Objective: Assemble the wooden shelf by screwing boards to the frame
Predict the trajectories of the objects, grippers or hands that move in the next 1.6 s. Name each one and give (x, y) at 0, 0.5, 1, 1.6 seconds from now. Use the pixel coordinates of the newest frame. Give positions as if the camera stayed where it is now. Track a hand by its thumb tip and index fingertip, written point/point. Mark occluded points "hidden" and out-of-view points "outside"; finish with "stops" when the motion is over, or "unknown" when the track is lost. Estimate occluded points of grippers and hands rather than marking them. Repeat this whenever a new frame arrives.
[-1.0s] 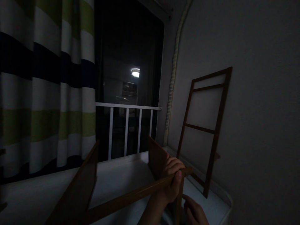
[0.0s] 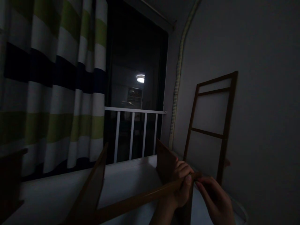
wooden side frame: (143, 198) (134, 204) (134, 203) (147, 196)

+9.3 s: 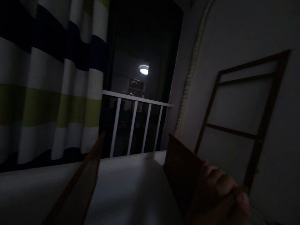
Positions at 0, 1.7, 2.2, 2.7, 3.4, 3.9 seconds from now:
wooden side frame: (217, 214) (208, 219) (208, 220) (205, 222) (200, 224) outside
left hand: (248, 196)/(242, 195) (248, 202)/(252, 203) (247, 202)/(251, 205) (248, 203)/(251, 206) (254, 207)/(255, 203) (252, 206)/(254, 202)

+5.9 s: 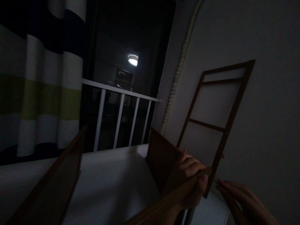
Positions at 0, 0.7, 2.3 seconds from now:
small metal hex key: (217, 182) (213, 179) (218, 175)
right hand: (225, 198)/(216, 185) (216, 193)/(213, 184) (219, 191)/(214, 174)

